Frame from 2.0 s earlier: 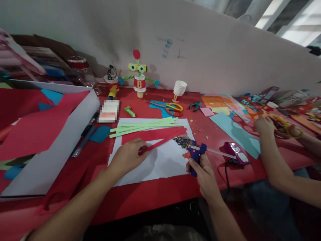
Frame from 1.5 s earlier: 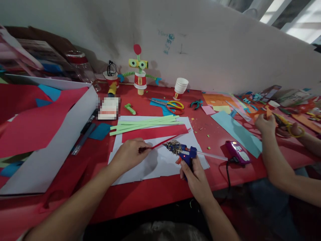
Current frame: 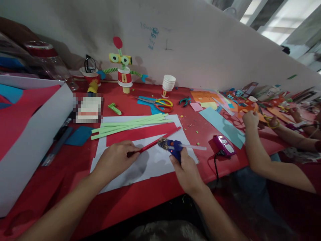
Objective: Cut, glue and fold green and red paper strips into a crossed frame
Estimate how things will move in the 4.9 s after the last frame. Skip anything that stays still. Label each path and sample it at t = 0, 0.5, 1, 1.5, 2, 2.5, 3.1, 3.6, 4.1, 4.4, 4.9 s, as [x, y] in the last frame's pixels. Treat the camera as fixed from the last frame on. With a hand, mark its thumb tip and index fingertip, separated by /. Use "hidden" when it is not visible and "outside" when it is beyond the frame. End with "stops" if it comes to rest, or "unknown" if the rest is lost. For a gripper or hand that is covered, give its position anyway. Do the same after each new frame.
blue hot glue gun: [174, 148] [182, 142] [198, 127] stops
narrow folded red paper strip: [156, 142] [155, 141] [152, 137] [166, 111] [169, 115] [155, 109] [155, 116] [177, 120] [151, 110] [147, 123] [150, 125]
left hand: [139, 152]/[142, 151] [139, 152]/[142, 152] [133, 148]/[137, 148] [138, 126]/[143, 132] [134, 124]/[139, 129] [111, 116]/[118, 118] [120, 120]/[127, 124] [133, 127]/[141, 130] [109, 118]/[117, 119] [120, 125]/[126, 129] [124, 126]/[127, 120]
right hand: [172, 156]/[173, 154] [180, 149]/[181, 144] [197, 130]/[197, 133] [143, 122]/[143, 125] [154, 117]/[155, 122] [196, 104]/[198, 108] [179, 107]/[181, 109] [148, 123]/[149, 125] [189, 105]/[189, 109] [151, 131]/[148, 133] [147, 141]/[146, 139]

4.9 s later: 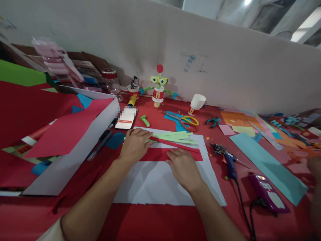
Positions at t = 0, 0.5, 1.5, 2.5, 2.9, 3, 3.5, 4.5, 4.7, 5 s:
narrow folded red paper strip: [174, 144] [173, 146] [164, 144] stops
wide red paper strip: [163, 155] [155, 171] [158, 179] [163, 178] [162, 178] [161, 178] [157, 178] [164, 179] stops
left hand: [150, 140]/[153, 134] [148, 139]/[152, 134] [144, 179]/[147, 181] [141, 176]/[137, 179] [143, 176]/[133, 181] [141, 176]/[132, 181] [123, 176]/[125, 177] [129, 181]/[140, 179] [134, 192]/[144, 180] [149, 199]/[152, 177]
right hand: [168, 160]/[166, 157] [160, 176]/[162, 178] [173, 184]/[173, 180] [181, 175]/[189, 180] [183, 174]/[193, 180] [185, 173]/[194, 180] [190, 175]/[194, 179] [203, 186]/[193, 181] [193, 192]/[187, 179] [166, 202]/[167, 178]

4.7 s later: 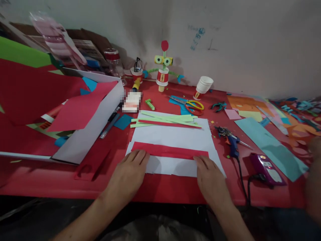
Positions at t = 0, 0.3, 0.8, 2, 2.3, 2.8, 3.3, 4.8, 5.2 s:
wide red paper strip: [171, 151] [170, 151] [167, 150] [171, 152] [171, 152] [164, 150] stops
left hand: [144, 164]/[151, 156] [157, 170]/[159, 153] [155, 169]/[157, 154] [161, 171]/[163, 153] [153, 169]/[157, 153] [177, 154]/[177, 155] [183, 154]/[186, 146] [182, 161]/[185, 157] [171, 152]/[173, 153]
right hand: [197, 166]/[191, 156] [172, 173]/[173, 154] [179, 170]/[184, 153] [170, 174]/[171, 155] [193, 173]/[199, 155] [202, 155]/[200, 150] [198, 153]/[195, 151] [192, 164]/[192, 145] [182, 168]/[182, 150]

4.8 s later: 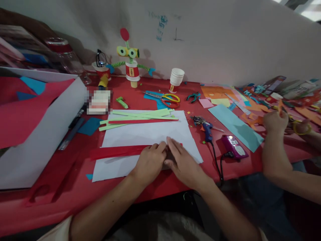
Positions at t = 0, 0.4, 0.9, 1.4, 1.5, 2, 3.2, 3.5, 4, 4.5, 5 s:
wide red paper strip: [137, 150] [140, 150] [143, 150] [145, 150] [146, 150] [142, 151] [140, 151] [142, 150] [141, 151] [137, 152] [137, 152]
left hand: [162, 155]/[165, 150] [149, 149]/[152, 150] [139, 149]/[148, 145] [140, 148]/[148, 147] [141, 149]/[150, 147] [143, 152]/[149, 152] [144, 153]/[151, 154] [141, 153]/[148, 150] [132, 158]/[141, 153] [117, 157]/[127, 151] [93, 163]/[105, 154]
right hand: [171, 156]/[169, 138] [163, 162]/[161, 145] [162, 160]/[161, 144] [165, 149]/[159, 144] [166, 150]/[159, 145] [171, 147]/[163, 143] [184, 149]/[177, 141] [156, 153]/[150, 141] [153, 158]/[145, 146] [145, 161]/[144, 147] [146, 161]/[145, 147]

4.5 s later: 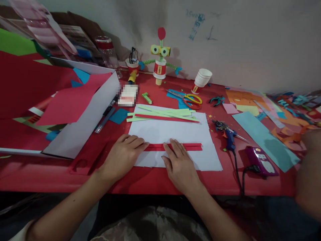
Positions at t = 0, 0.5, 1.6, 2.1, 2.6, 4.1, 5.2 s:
wide red paper strip: [157, 147] [157, 147] [162, 146] [144, 138] [142, 130] [142, 132] [146, 131]
left hand: [140, 148]/[149, 144] [121, 149]/[129, 144] [148, 158]/[145, 141] [172, 135]/[173, 140] [170, 122]/[165, 129] [172, 123]/[177, 122] [169, 123]/[172, 127]
right hand: [165, 157]/[164, 143] [165, 157]/[165, 143] [184, 154]/[183, 142] [183, 134]/[183, 136] [178, 122]/[176, 120] [182, 121]/[179, 119] [185, 120]/[183, 114]

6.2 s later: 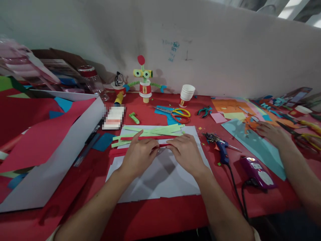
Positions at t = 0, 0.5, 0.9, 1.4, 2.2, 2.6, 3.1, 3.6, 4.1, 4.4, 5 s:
wide red paper strip: [157, 147] [160, 147] [161, 147] [165, 145] [178, 147] [178, 145] [178, 146] [183, 148] [177, 148] [174, 145] [171, 148]
left hand: [155, 147]/[159, 150] [157, 146]/[160, 148] [156, 146]/[158, 150] [156, 146]/[156, 147] [157, 148]/[160, 148] [147, 142]/[146, 146] [154, 144]/[158, 140] [155, 145]/[159, 150] [142, 135]/[144, 140] [155, 140]/[153, 132] [159, 141]/[157, 142]
right hand: [170, 145]/[166, 146] [168, 146]/[165, 150] [169, 146]/[165, 150] [170, 145]/[165, 148] [168, 145]/[163, 148] [169, 145]/[165, 148] [169, 145]/[165, 148] [167, 147]/[162, 150] [171, 145]/[167, 148] [169, 144]/[166, 146] [163, 146]/[162, 151]

